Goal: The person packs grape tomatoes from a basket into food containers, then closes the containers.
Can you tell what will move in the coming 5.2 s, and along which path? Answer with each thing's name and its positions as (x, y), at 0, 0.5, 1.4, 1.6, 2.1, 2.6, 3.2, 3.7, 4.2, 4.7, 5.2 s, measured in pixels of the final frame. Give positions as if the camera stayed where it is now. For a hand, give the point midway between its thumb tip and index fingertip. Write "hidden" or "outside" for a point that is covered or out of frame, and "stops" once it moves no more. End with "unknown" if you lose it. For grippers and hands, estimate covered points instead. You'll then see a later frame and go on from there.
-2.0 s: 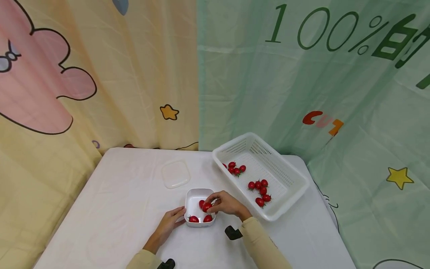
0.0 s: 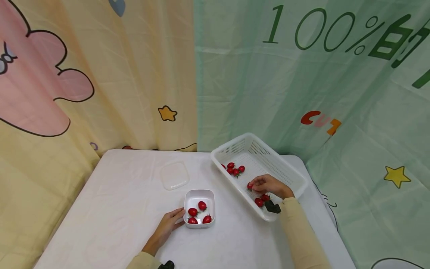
red grape tomato: (259, 203) (259, 203) (258, 204) (259, 205) (255, 199) (250, 193) (245, 186) (238, 185) (226, 186) (216, 190) (210, 193)
right hand: (251, 188) (257, 194) (255, 204) (254, 205) (251, 203) (247, 196) (243, 186) (236, 185) (224, 187) (213, 191) (207, 194)

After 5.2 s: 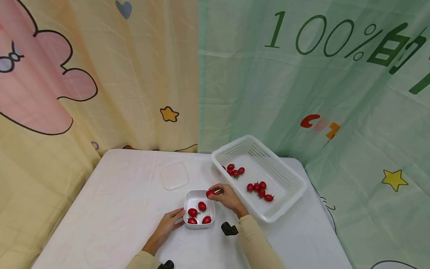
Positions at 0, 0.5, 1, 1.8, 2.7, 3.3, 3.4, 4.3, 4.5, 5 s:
red grape tomato: (250, 188) (250, 188) (250, 188) (250, 188) (250, 188) (249, 192) (248, 193) (250, 196) (250, 196) (246, 190)
right hand: (207, 195) (210, 193) (221, 186) (242, 177) (251, 184) (246, 192) (245, 193) (244, 196) (244, 195) (241, 189)

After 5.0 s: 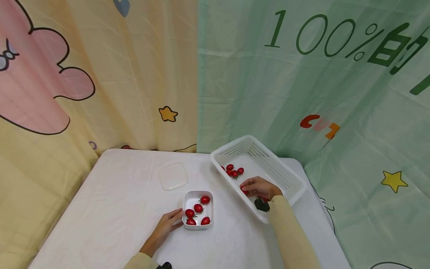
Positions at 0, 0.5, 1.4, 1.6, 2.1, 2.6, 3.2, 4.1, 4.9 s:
red grape tomato: (245, 191) (243, 187) (233, 186) (227, 188) (214, 197) (210, 199) (208, 212) stops
right hand: (240, 190) (240, 187) (231, 186) (225, 188) (211, 197) (206, 201) (215, 191) (230, 171) (230, 172)

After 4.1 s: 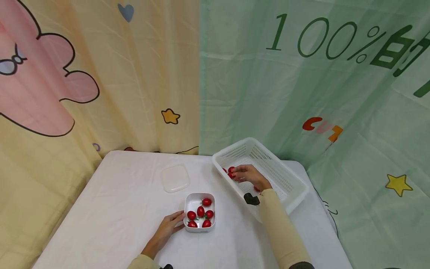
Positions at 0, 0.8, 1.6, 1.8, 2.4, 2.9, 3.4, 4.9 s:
red grape tomato: (236, 176) (236, 176) (236, 181) (237, 182) (239, 185) (239, 184) (238, 181) (213, 197)
right hand: (232, 174) (232, 175) (232, 182) (233, 183) (234, 186) (235, 184) (234, 181) (210, 196)

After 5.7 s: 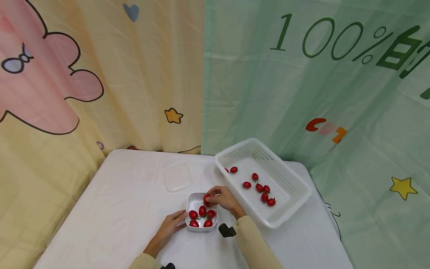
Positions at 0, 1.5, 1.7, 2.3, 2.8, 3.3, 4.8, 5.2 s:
red grape tomato: (207, 199) (195, 207) stops
right hand: (205, 198) (237, 176) (243, 175) (248, 177) (248, 181) (243, 186) (240, 189) (240, 188)

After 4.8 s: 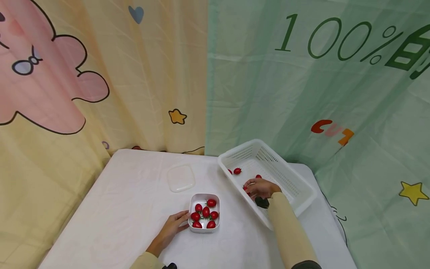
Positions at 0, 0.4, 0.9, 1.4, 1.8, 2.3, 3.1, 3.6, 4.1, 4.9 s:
red grape tomato: (247, 190) (247, 189) (246, 187) (245, 186) (236, 188) (224, 197) (214, 203) (212, 209) stops
right hand: (243, 191) (243, 190) (244, 187) (243, 185) (234, 188) (221, 196) (213, 203) (218, 196) (240, 184) (260, 183)

